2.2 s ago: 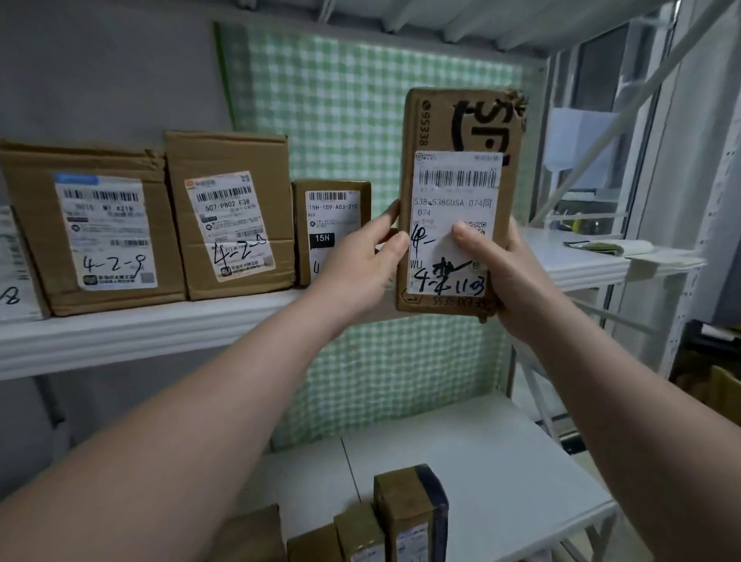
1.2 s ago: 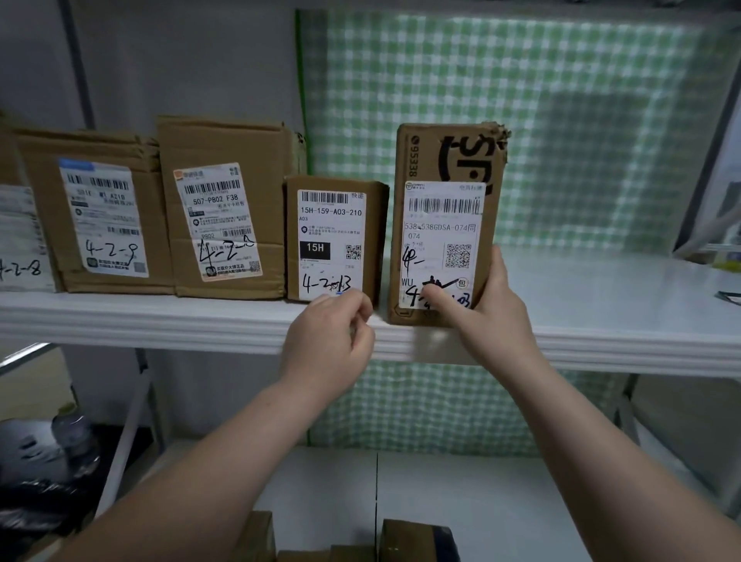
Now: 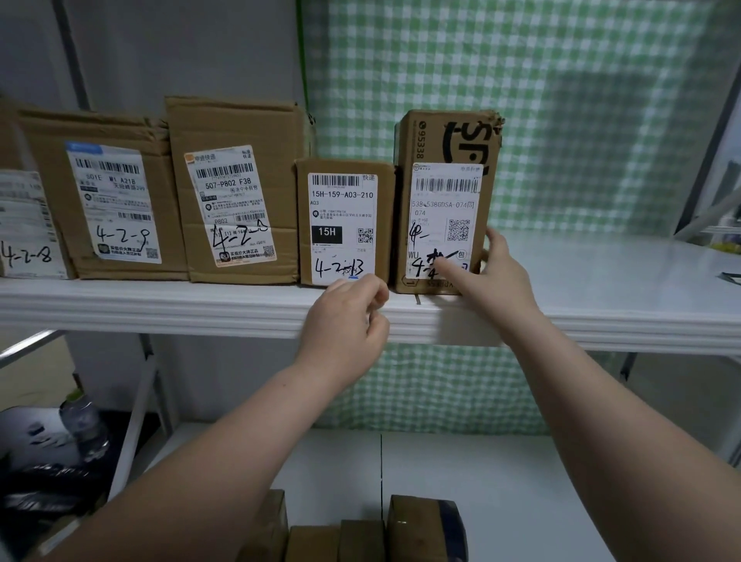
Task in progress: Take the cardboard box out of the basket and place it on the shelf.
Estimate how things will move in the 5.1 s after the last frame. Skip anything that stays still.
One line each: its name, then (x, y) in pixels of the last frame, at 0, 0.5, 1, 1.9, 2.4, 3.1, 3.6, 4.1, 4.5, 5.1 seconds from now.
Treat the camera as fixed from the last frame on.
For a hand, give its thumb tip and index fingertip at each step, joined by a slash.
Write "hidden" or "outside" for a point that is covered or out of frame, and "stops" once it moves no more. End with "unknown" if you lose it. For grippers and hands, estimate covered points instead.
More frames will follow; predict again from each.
left hand: (372, 313)/(384, 303) (331, 386)/(332, 382) outside unknown
right hand: (437, 257)/(478, 228) (400, 323)/(394, 341) outside unknown

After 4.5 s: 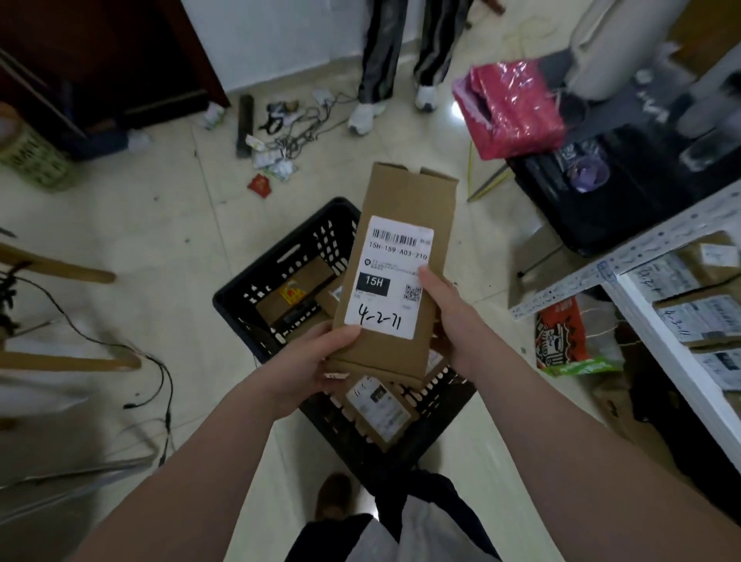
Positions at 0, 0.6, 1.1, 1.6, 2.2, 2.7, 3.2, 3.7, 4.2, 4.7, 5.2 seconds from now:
tall cardboard box marked 4-2-71: (394, 275) (481, 361) outside hidden hidden hidden hidden hidden hidden hidden hidden
left hand: (358, 334)/(361, 327) (371, 495)/(393, 382) outside unknown
right hand: (412, 269)/(409, 273) (523, 389)/(487, 321) outside unknown

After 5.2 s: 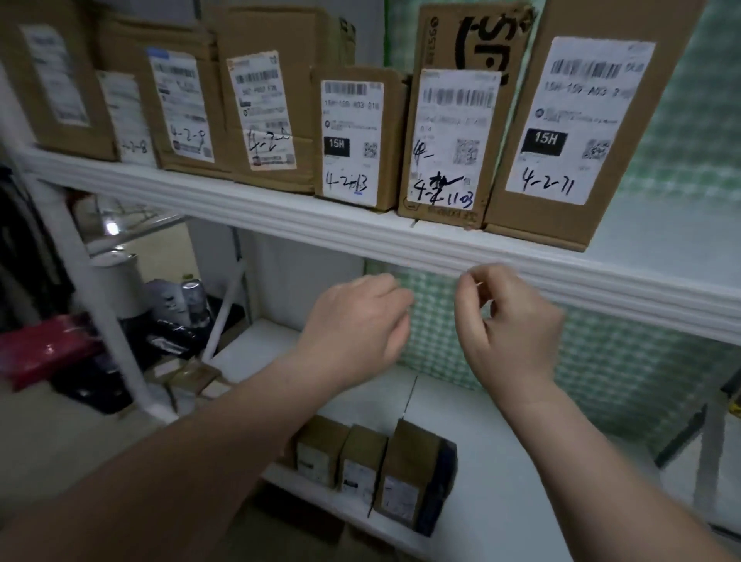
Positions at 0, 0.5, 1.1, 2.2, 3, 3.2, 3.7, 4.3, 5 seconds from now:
left hand: (400, 317)/(401, 313) outside outside outside outside outside outside outside outside
right hand: (474, 275)/(463, 287) (40, 469)/(54, 489) outside outside outside outside outside outside outside

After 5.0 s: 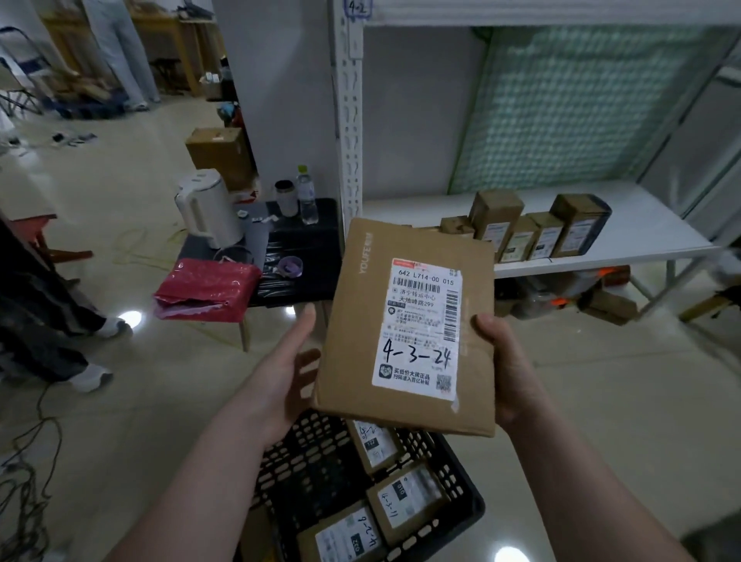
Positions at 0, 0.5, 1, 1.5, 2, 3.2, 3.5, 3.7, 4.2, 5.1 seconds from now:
wide YOUFE cardboard box marked 4-3-24: (408, 328) (508, 337) (735, 311) outside outside (656, 215) (645, 223) (635, 225) (627, 224) (622, 219)
left hand: (324, 310)/(346, 328) (442, 313)/(447, 319) (687, 291)/(623, 277) outside/(719, 249) outside/(718, 185) (636, 230)/(622, 214) (621, 241)/(608, 228) (611, 262)/(599, 256) (600, 278)/(590, 261) (615, 224)/(609, 206)
right hand: (472, 324)/(425, 315) (588, 334)/(505, 329) outside/(708, 325) outside outside (664, 223)/(649, 216) (644, 234)/(653, 219) (627, 249)/(646, 229) (617, 248)/(633, 230) (612, 242)/(630, 226)

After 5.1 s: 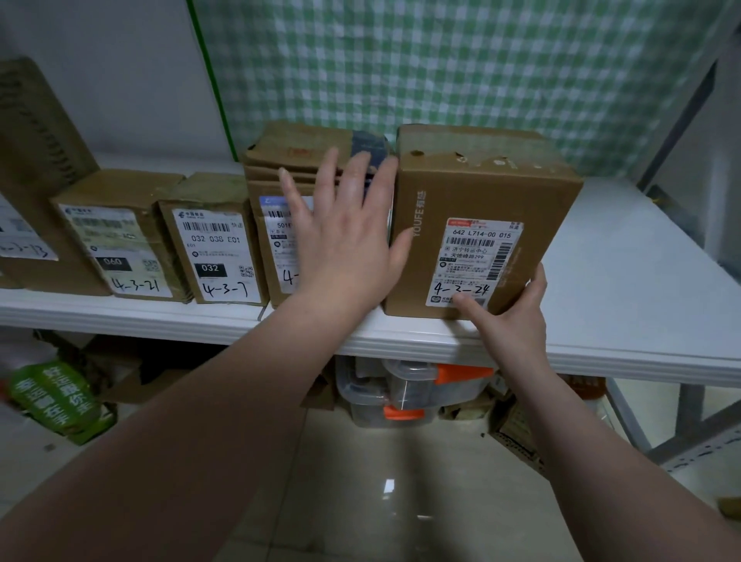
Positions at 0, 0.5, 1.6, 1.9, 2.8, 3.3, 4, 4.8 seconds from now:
wide YOUFE cardboard box marked 4-3-24: (477, 226) (470, 226) (443, 235) stops
left hand: (408, 229)/(382, 160) (403, 224)/(371, 173) unknown
right hand: (454, 293)/(527, 256) (451, 297)/(508, 264) unknown

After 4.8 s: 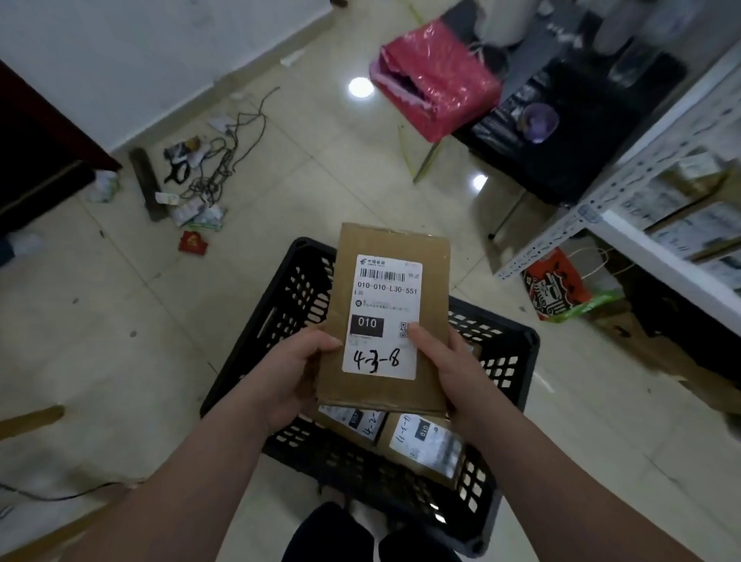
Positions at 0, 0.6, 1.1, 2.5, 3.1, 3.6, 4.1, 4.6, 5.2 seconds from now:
cardboard box marked 4-3-8: (386, 319) outside outside hidden hidden outside outside outside outside
left hand: (339, 346)/(353, 334) outside unknown
right hand: (405, 330)/(413, 318) outside unknown

